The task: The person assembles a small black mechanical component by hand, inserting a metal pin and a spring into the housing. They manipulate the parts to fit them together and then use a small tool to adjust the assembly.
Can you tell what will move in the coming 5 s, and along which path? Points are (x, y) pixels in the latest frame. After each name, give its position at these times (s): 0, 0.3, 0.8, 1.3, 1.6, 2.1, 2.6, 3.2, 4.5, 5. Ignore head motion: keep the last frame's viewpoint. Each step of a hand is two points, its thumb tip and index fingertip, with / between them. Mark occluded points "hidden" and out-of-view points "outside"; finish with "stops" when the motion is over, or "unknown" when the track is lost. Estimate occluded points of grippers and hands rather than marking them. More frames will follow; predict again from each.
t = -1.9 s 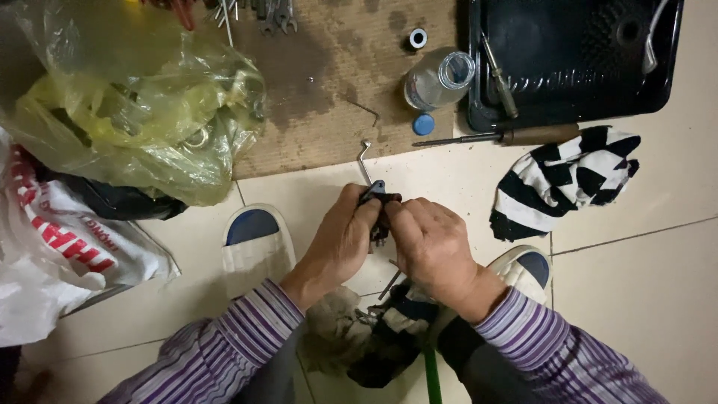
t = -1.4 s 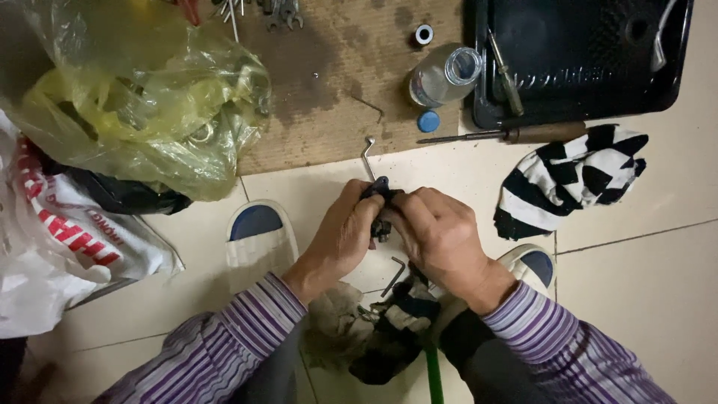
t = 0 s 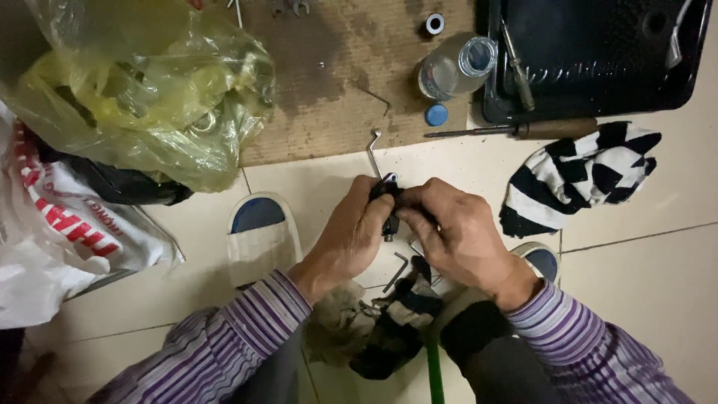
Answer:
small black mechanical component (brake caliper): (387, 205) (390, 204) (393, 202) (393, 202) (393, 201) (395, 201) (393, 201) (389, 190) (396, 198) (397, 196)
small dark-handled screwdriver: hidden hidden hidden (446, 234) (448, 222) (437, 222) (421, 217) (419, 215) (417, 225) (415, 224)
left hand: (385, 195)/(388, 202) (388, 192)/(393, 199) (390, 195)/(393, 196) (388, 191)/(392, 190) (386, 189)/(391, 188) (388, 189)/(394, 189) (389, 192)/(392, 193) (391, 200)/(385, 191) (401, 211)/(387, 188) (401, 213)/(384, 192)
right hand: (402, 207)/(397, 200) (402, 208)/(400, 199) (440, 210)/(443, 195) (448, 247)/(447, 224) (450, 236)/(446, 218) (431, 228)/(427, 221) (436, 220)/(431, 227) (435, 221)/(435, 217) (423, 223)/(426, 231) (427, 223)/(428, 236)

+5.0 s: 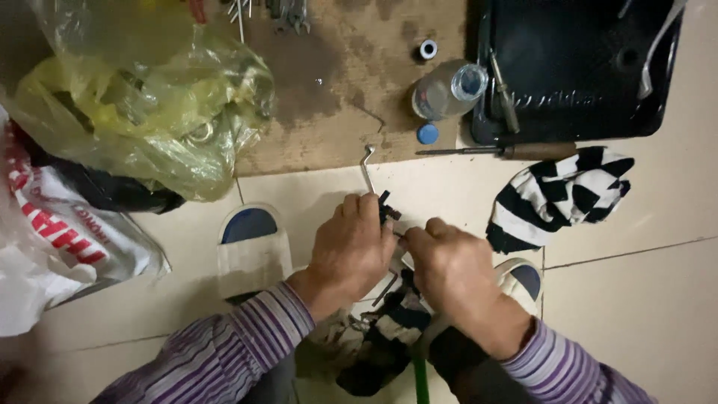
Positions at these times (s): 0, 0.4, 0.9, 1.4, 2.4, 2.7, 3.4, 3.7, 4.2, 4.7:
small dark-handled screwdriver: (403, 238) (408, 242) (413, 244) (421, 248) (408, 247) (411, 247) (414, 245) (410, 244) (411, 255) (416, 257)
left hand: (390, 227)/(374, 206) (396, 232)/(382, 216) (393, 228)/(380, 215) (390, 228)/(378, 217) (391, 235)/(376, 224) (391, 233)/(378, 222) (389, 231)/(375, 220) (388, 230)/(374, 216) stops
right hand: (414, 237)/(415, 250) (416, 242)/(419, 250) (413, 254)/(412, 248) (413, 261)/(410, 249) (416, 254)/(419, 251) (421, 250)/(427, 256) (424, 258)/(421, 248) (418, 262)/(411, 257) (436, 255)/(412, 245) (419, 275)/(415, 256)

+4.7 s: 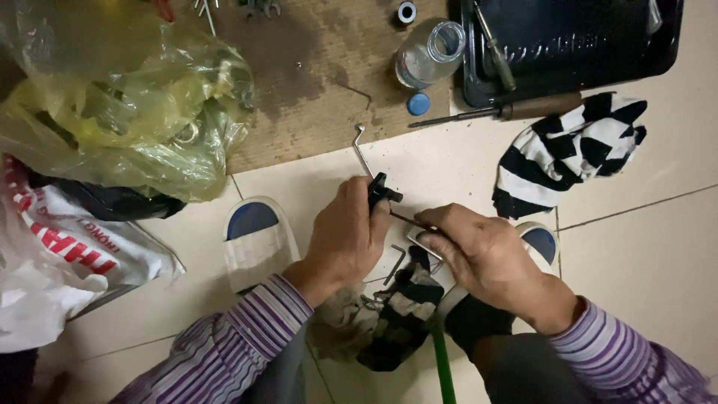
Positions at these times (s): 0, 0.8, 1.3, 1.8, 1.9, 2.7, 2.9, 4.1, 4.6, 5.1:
small black mechanical component (brake caliper): (381, 193) (379, 195) (382, 199) (385, 201) (385, 201) (389, 203) (389, 203) (384, 189) (393, 200) (400, 208)
small dark-handled screwdriver: (415, 223) (410, 220) (410, 230) (407, 227) (409, 226) (406, 227) (401, 227) (401, 228) (427, 227) (434, 225)
left hand: (383, 204)/(371, 185) (381, 205)/(368, 188) (384, 210)/(368, 191) (389, 214)/(371, 194) (387, 215)/(370, 192) (390, 215)/(374, 192) (391, 216)/(374, 192) (388, 200)/(372, 177) (388, 188)/(394, 189) (395, 189)/(403, 198)
right hand: (421, 242)/(415, 223) (424, 231)/(413, 229) (412, 242)/(419, 244) (417, 231)/(417, 235) (413, 234)/(418, 231) (405, 233)/(407, 232) (405, 233)/(405, 239) (408, 238)/(399, 235) (386, 238)/(411, 182) (401, 236)/(413, 178)

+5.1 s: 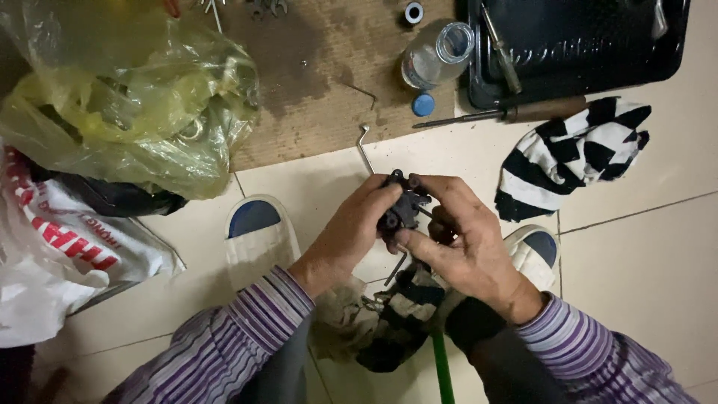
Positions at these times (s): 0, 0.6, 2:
left hand: (396, 186)/(404, 197) (392, 169)/(411, 168) (400, 189)/(411, 176)
right hand: (401, 233)/(414, 175) (425, 238)/(419, 179) (437, 219)/(429, 199)

